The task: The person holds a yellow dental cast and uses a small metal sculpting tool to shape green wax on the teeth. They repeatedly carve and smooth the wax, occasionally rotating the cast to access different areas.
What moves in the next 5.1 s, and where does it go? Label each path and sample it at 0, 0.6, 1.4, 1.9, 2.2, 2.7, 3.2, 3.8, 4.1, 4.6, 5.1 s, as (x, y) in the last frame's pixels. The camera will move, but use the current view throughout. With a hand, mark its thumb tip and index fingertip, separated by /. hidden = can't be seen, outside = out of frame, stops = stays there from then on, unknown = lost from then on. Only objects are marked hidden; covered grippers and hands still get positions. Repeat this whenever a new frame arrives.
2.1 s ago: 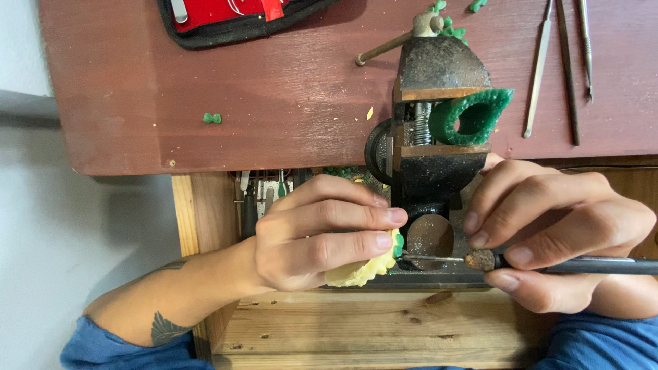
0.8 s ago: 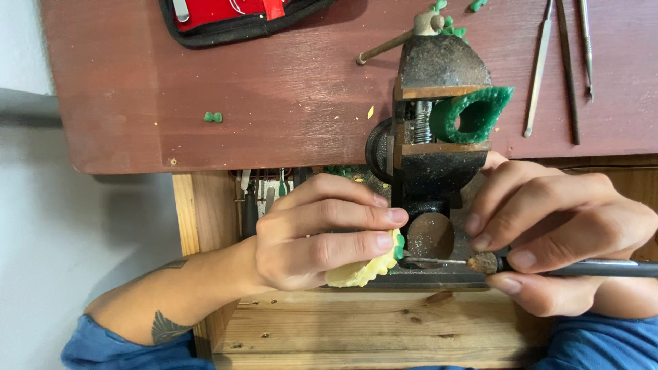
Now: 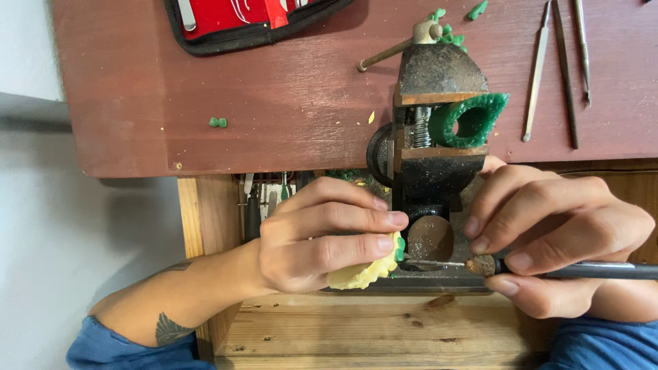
yellow dental cast with green wax: (370, 270) (370, 271) (372, 268) (366, 283) (364, 279) (388, 270) (388, 267) (394, 269) (397, 267) (403, 261) (404, 262)
electric wax sculpting pen with gray handle: (556, 271) (558, 266) (611, 142) (605, 148) (605, 148) (609, 146) (607, 145) (612, 145) (620, 230) (567, 248) (560, 251)
left hand: (377, 250)/(389, 239) (376, 252)/(388, 241) (371, 232)/(384, 234) (373, 252)/(377, 239) (359, 246)/(377, 232) (376, 248)/(378, 247) (378, 242)/(380, 240) (383, 250)/(383, 241) (380, 255)/(384, 239) (388, 251)/(392, 235) (386, 250)/(392, 235)
right hand: (497, 282)/(520, 268) (501, 283)/(524, 265) (572, 148)/(586, 129) (565, 156)/(582, 136) (567, 155)/(584, 136) (570, 152)/(586, 132) (570, 151)/(586, 132) (574, 151)/(591, 133) (561, 248)/(588, 225) (514, 265)/(536, 246) (505, 265)/(532, 246)

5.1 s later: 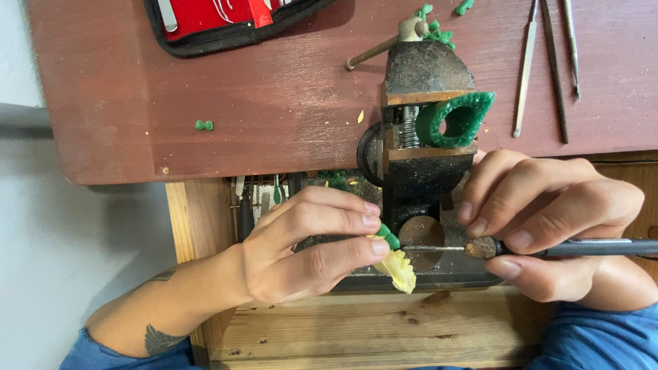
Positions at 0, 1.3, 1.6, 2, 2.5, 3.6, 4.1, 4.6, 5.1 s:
yellow dental cast with green wax: (395, 265) (395, 267) (394, 268) (394, 269) (395, 271) (395, 273) (394, 277) (366, 271) (357, 256)
electric wax sculpting pen with gray handle: (550, 250) (552, 244) (554, 244) (555, 243) (553, 243) (554, 244) (560, 240) (564, 236) (547, 246)
left hand: (377, 253)/(381, 239) (379, 254)/(380, 241) (379, 255)/(380, 242) (378, 257)/(379, 244) (367, 258)/(382, 249) (374, 261)/(379, 250) (379, 262)/(379, 255) (366, 271)/(383, 223) (367, 263)/(380, 216)
right hand: (496, 265)/(522, 246) (501, 263)/(524, 243) (502, 265)/(527, 240) (503, 265)/(525, 239) (503, 264)/(523, 239) (504, 268)/(526, 242) (514, 264)/(532, 240) (519, 257)/(542, 230) (495, 266)/(526, 237)

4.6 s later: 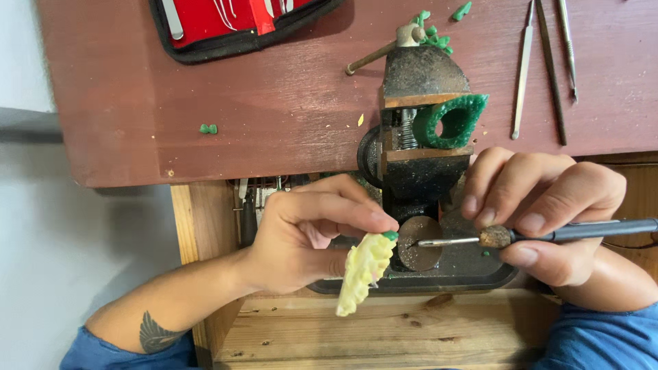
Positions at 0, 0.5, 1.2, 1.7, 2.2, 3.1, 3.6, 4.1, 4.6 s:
yellow dental cast with green wax: (365, 269) (356, 255) (362, 253) stops
electric wax sculpting pen with gray handle: (558, 233) (542, 244) (532, 239) (531, 240) (529, 238) (534, 230) (528, 236) (534, 229) (535, 229)
left hand: (365, 269)/(381, 222) (366, 262)/(379, 215) (362, 265)/(368, 213) (361, 266)/(364, 215) stops
right hand: (516, 254)/(537, 228) (492, 264)/(522, 235) (483, 256)/(511, 234) (479, 253)/(506, 231) (478, 251)/(503, 231) (492, 241)/(515, 217) (479, 256)/(503, 229) (488, 241)/(507, 217) (490, 242)/(509, 218)

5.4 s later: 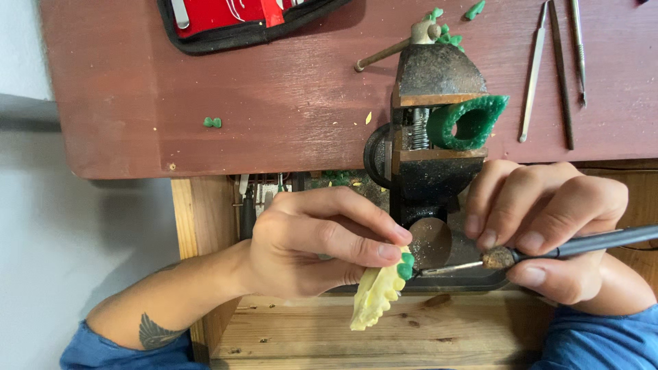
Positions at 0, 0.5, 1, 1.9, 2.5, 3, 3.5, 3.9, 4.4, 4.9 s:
yellow dental cast with green wax: (381, 285) (382, 285) (381, 286) (381, 294) (391, 283) (387, 273) (392, 275) stops
electric wax sculpting pen with gray handle: (563, 249) (560, 253) (562, 253) (568, 237) (571, 236) (569, 236) (564, 245) (562, 239) stops
left hand: (376, 273)/(390, 258) (376, 272)/(390, 258) (376, 275)/(391, 259) (371, 273)/(387, 277) (377, 265)/(386, 280) (371, 278)/(370, 289) (369, 263)/(367, 283) (379, 257)/(374, 274) (373, 252)/(375, 273) (373, 249)/(374, 273)
right hand: (520, 274)/(532, 246) (511, 275)/(525, 253) (511, 278)/(528, 252) (528, 268)/(541, 239) (526, 262)/(539, 238) (525, 261)/(537, 240) (516, 269)/(529, 245) (517, 262)/(531, 241) stops

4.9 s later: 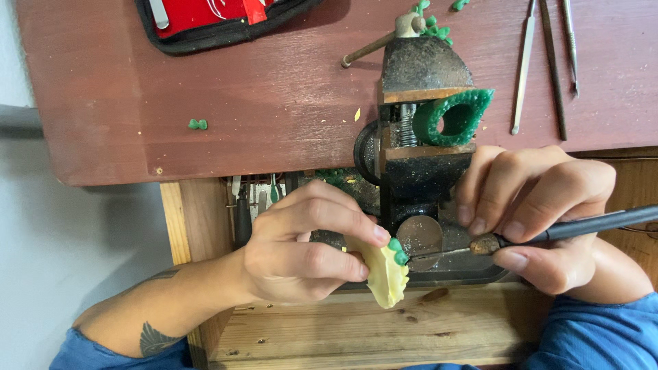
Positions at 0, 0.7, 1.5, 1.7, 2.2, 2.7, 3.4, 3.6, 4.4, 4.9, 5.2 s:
electric wax sculpting pen with gray handle: (549, 232) (549, 231) (553, 231) (551, 232) (591, 136) (587, 136) (587, 136) (588, 136) (598, 184) (550, 235) (546, 236)
left hand: (361, 249)/(363, 273) (361, 253)/(363, 271) (359, 253)/(364, 269) (362, 250)/(364, 270) (376, 251)/(380, 239) (373, 255)/(386, 245) (372, 254)/(387, 247) (374, 251)/(385, 242) (372, 253)/(385, 242) stops
right hand: (503, 257)/(517, 235) (505, 256)/(521, 235) (504, 259)/(523, 235) (501, 257)/(522, 234) (559, 147)/(572, 122) (553, 148)/(572, 122) (553, 147)/(569, 125) (555, 147)/(570, 124) (552, 207)/(572, 182) (499, 257)/(520, 235) (497, 258)/(517, 237)

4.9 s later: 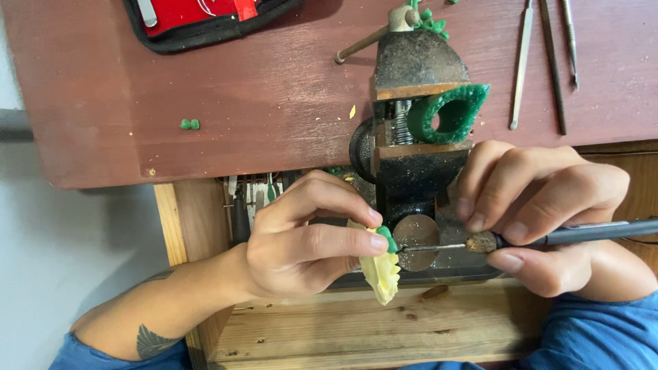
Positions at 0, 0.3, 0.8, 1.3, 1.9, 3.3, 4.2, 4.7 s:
electric wax sculpting pen with gray handle: (550, 236) (546, 237) (546, 238) (548, 238) (549, 237) (550, 234) (561, 201) (563, 195)
left hand: (362, 254)/(379, 242) (365, 252)/(379, 242) (364, 252)/(378, 244) (363, 250)/(378, 244) (360, 251)/(378, 246) (361, 255)/(379, 246) (358, 256)/(378, 265) (370, 264)/(381, 297)
right hand: (498, 259)/(519, 237) (496, 259)/(516, 238) (493, 261)/(513, 239) (491, 259)/(514, 237) (496, 256)/(516, 238) (498, 256)/(518, 235) (520, 229)/(534, 203) (526, 224)/(536, 199)

